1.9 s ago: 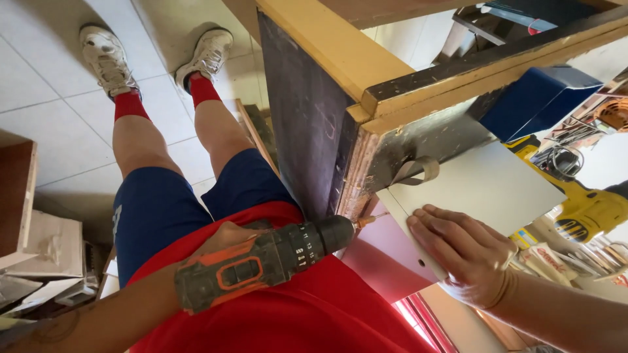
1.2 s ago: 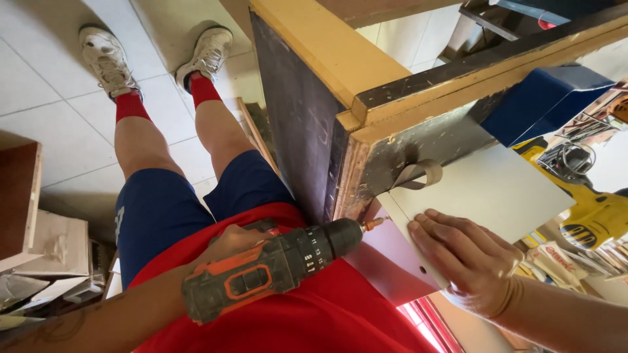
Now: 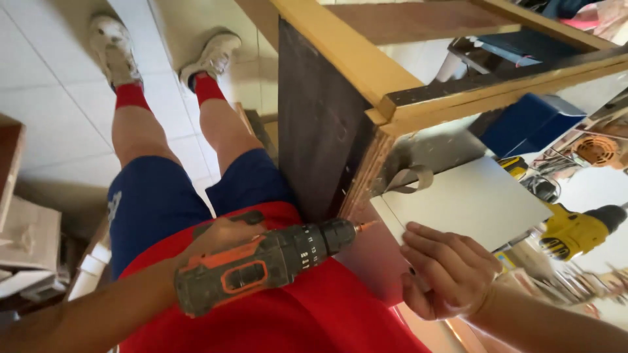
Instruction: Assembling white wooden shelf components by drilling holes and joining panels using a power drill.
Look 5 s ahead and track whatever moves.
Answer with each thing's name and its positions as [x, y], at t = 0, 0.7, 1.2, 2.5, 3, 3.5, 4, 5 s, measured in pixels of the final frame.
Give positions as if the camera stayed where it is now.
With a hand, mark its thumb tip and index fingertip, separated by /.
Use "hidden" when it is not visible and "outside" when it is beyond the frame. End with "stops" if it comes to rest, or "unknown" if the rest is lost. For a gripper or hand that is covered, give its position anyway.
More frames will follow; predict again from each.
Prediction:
orange and black cordless drill: [260, 263] [261, 263] [261, 276] [270, 270] [277, 261] [293, 244] [246, 303] [531, 313]
white U-shaped shelf frame: [417, 226] [429, 220] [431, 222] [431, 222] [433, 222] [423, 230] [379, 270] [379, 270]
left hand: [258, 239]/[269, 244] [262, 259]/[263, 262] [240, 270]/[236, 272] [246, 267]/[240, 275] [266, 251]/[272, 259] [286, 234]/[285, 238] [244, 274]/[240, 290] [539, 269]/[563, 267]
right hand: [407, 273]/[401, 249] [414, 280]/[402, 253] [418, 275]/[406, 245] [422, 269]/[407, 252] [422, 279]/[410, 250] [443, 264]/[422, 242] [444, 254]/[430, 243] [552, 346]/[548, 318]

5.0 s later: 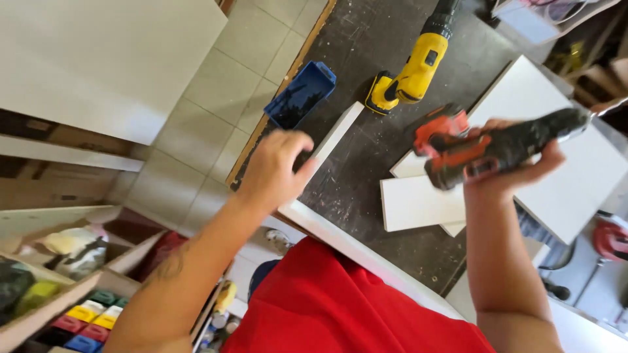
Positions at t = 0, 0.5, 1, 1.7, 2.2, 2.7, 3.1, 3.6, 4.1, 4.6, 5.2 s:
orange and black cordless drill: [486, 149] [486, 89] [482, 94] [460, 94] stops
yellow cordless drill: [417, 67] [422, 62] [418, 32] [143, 256] [168, 323] [201, 338] outside outside [215, 322] [243, 284] [236, 283]
small dark screw: hidden hidden hidden hidden hidden hidden [264, 254] [262, 255] [275, 231] [298, 197] [301, 196]
left hand: [314, 162]/[310, 151] [395, 108]/[404, 63] [417, 75]/[417, 29] [183, 249]/[194, 248] [204, 317]/[199, 311] [197, 331]/[210, 328] outside outside [242, 318]/[242, 319] [266, 283]/[267, 293] [261, 280]/[259, 295]
right hand: [553, 149]/[501, 136] [535, 69]/[489, 69] [544, 90]/[510, 83] [317, 100]/[313, 99] [333, 102]/[332, 101] [286, 153]/[288, 153] [257, 263]/[258, 259] [257, 267]/[259, 263] [273, 236]/[271, 235] [295, 203]/[294, 202] [299, 201]/[298, 200]

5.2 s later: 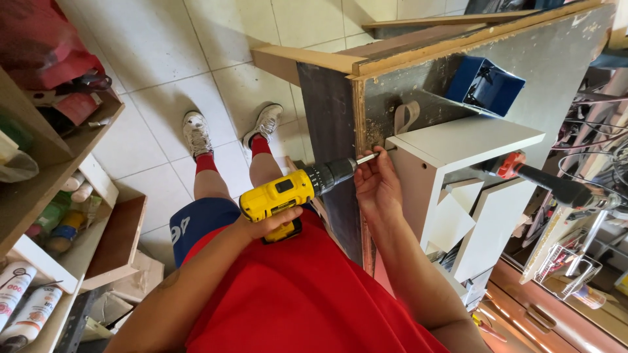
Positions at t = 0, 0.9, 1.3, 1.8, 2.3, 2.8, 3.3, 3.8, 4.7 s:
yellow cordless drill: [285, 194] [286, 187] [287, 184] [284, 183] [288, 182] [288, 183] [290, 184] [293, 184] [295, 193]
white U-shaped shelf frame: [417, 206] [417, 206] [408, 208] [406, 201] [409, 196] [409, 197] [409, 198] [409, 201] [407, 206]
left hand: [308, 207]/[290, 220] [300, 205]/[304, 196] [304, 202]/[292, 209] [307, 197]/[293, 204] [305, 192]/[294, 195] [307, 191]/[298, 192] [310, 195]/[301, 192] [311, 200]/[304, 193] [313, 211]/[306, 199]
right hand: [385, 153]/[376, 148] [439, 183]/[428, 147] [436, 173]/[414, 143] [426, 164]/[409, 146] [443, 183]/[414, 146] stops

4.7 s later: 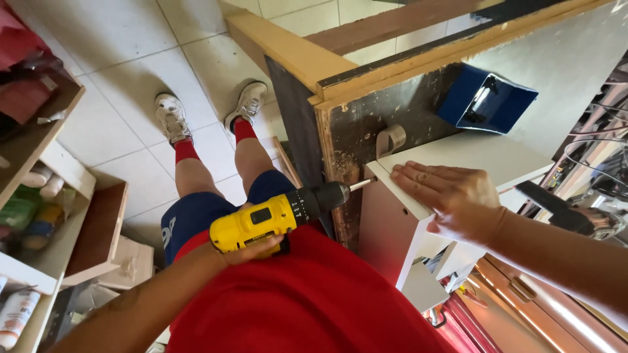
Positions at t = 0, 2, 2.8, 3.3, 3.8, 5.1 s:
yellow cordless drill: [263, 221] [196, 276] outside [117, 193] [609, 212] [625, 112]
white U-shaped shelf frame: [391, 227] [364, 232] [364, 232] [346, 236] [333, 243] [309, 250]
left hand: [283, 241]/[276, 228] [202, 264]/[204, 255] outside [198, 160]/[210, 155] [481, 164]/[501, 152] [575, 117]/[573, 103]
right hand: [423, 240]/[396, 180] [428, 216]/[429, 208] [416, 289]/[434, 266] [370, 316]/[398, 313] [384, 296]/[394, 284] [391, 322]/[368, 324]

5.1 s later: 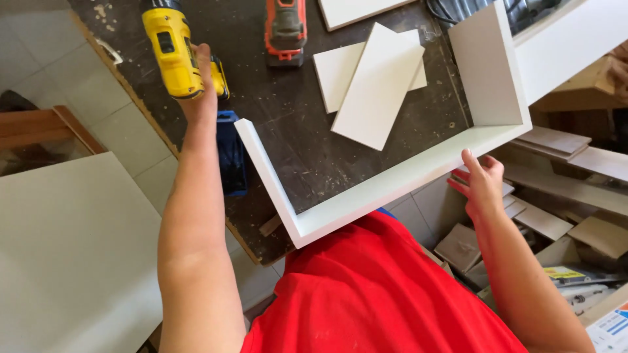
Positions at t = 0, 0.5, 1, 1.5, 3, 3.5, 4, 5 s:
yellow cordless drill: [177, 49] [190, 70] stops
white U-shaped shelf frame: [412, 178] [396, 177] [409, 172] [431, 159] hidden hidden hidden [444, 32]
wide white panel: [358, 10] [358, 10] [358, 10] [358, 10] outside outside outside outside
left hand: [204, 47]/[196, 47] [221, 113]/[181, 105] [286, 211]/[274, 221] [291, 221]/[280, 227] unknown
right hand: [468, 150]/[483, 155] [449, 135]/[444, 147] [452, 136]/[450, 142] [472, 133]/[467, 128] outside outside outside outside

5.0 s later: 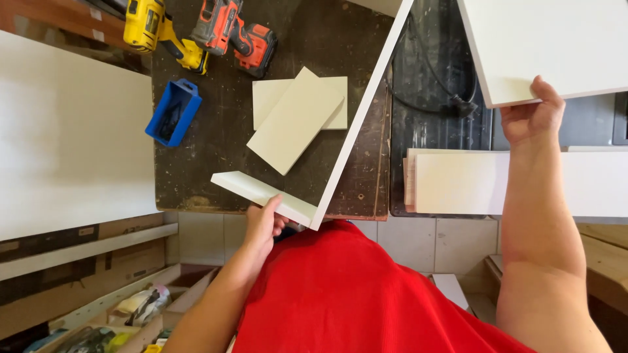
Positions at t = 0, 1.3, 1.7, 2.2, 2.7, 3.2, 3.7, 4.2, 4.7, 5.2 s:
wide white panel: [549, 41] [529, 66] [521, 85] [514, 68] stops
long white board: [525, 183] [525, 183] [525, 183] [525, 183] [525, 183] [525, 183] [551, 180] [578, 203] [443, 170] [270, 153]
left hand: [280, 202]/[280, 210] [307, 194]/[307, 197] [298, 202]/[299, 195] [277, 201]/[288, 192] [298, 191]/[292, 180] [439, 232]/[449, 176] [445, 237]/[462, 176] [434, 285]/[459, 212] [294, 329]/[352, 274] [111, 299]/[194, 277]
right hand: [534, 80]/[530, 73] [491, 101]/[489, 97] [521, 109]/[518, 126] [512, 239]/[508, 238] [474, 227]/[473, 224] [564, 208]/[566, 212] [547, 207]/[538, 206] [542, 246]/[559, 246] [477, 191]/[443, 150] [242, 155]/[255, 134]

